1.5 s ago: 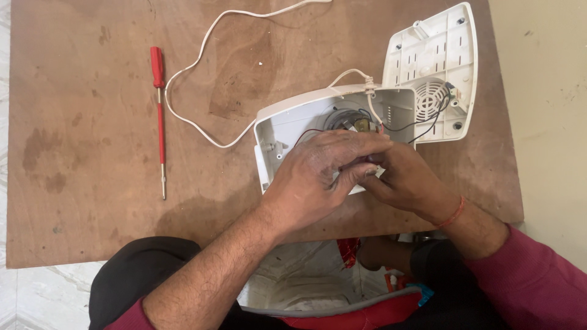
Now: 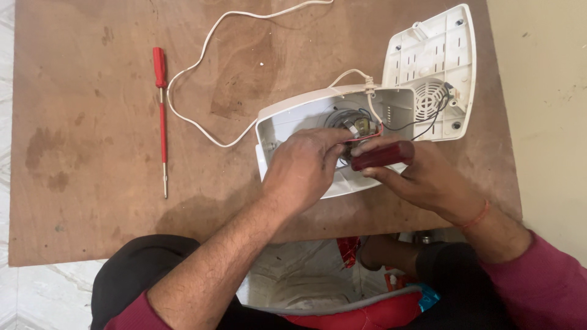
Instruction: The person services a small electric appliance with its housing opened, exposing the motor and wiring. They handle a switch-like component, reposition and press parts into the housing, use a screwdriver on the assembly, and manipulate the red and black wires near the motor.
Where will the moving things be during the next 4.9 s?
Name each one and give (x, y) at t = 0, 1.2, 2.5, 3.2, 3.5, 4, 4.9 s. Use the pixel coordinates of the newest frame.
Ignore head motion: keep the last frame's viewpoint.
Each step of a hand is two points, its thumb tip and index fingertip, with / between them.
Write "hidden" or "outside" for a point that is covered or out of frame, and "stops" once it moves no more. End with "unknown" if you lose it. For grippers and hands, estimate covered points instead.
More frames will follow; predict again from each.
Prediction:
dark red handled screwdriver: (381, 156) (371, 164) (365, 154) (361, 155) (366, 154) (355, 158) (344, 155)
left hand: (339, 148)/(347, 135) (311, 173)/(333, 162) (342, 168)/(341, 164) (341, 165)/(340, 158) (342, 168)/(342, 160) (338, 163)/(337, 159) (293, 205)/(294, 176)
right hand: (369, 174)/(361, 152) (356, 181)/(350, 157) (360, 164)/(364, 139) (380, 158)/(365, 139) (378, 149)/(381, 137) (384, 157)/(363, 149) (361, 155)/(345, 149)

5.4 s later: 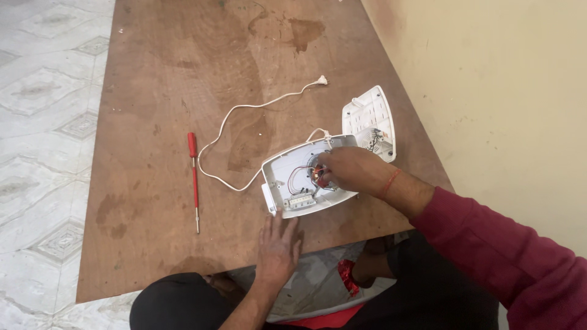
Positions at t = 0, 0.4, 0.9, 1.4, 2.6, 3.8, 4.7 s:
dark red handled screwdriver: (323, 181) (321, 182) (322, 182) (322, 178) (414, 183) (394, 180) (394, 180)
thin red motor wire: (293, 171) (293, 171) (293, 171) (293, 171) (293, 171) (301, 175) (310, 167)
thin white motor wire: (296, 174) (296, 174) (296, 174) (296, 174) (296, 174) (304, 174) (314, 171)
left hand: (298, 241)/(294, 218) (294, 235)/(262, 208) (296, 244)/(275, 224) (296, 248)/(273, 229) (276, 227)/(260, 207) (284, 222)/(264, 207) (281, 218)/(260, 205)
right hand: (325, 176)/(327, 168) (326, 177)/(323, 179) (322, 181)/(321, 175) (321, 186)/(328, 172) (404, 181)/(416, 179) (307, 200)/(297, 192) (317, 172)/(308, 169)

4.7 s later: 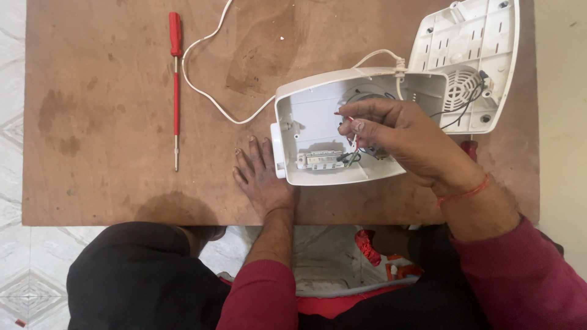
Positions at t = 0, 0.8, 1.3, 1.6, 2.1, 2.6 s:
thin red motor wire: (347, 116) (322, 117) (324, 117) (320, 114) stops
thin white motor wire: (353, 128) (325, 123) (328, 129) (325, 135) (328, 142) (335, 129)
left hand: (287, 163)/(264, 140) (248, 127)/(247, 127) (327, 154)/(323, 146) (320, 148)/(319, 139) (315, 146)/(316, 134) (306, 150)/(309, 146)
right hand: (355, 127)/(341, 115) (325, 132)/(322, 111) (335, 140)/(330, 115) (329, 161)/(323, 120) (331, 156)/(326, 119) (340, 140)/(326, 111)

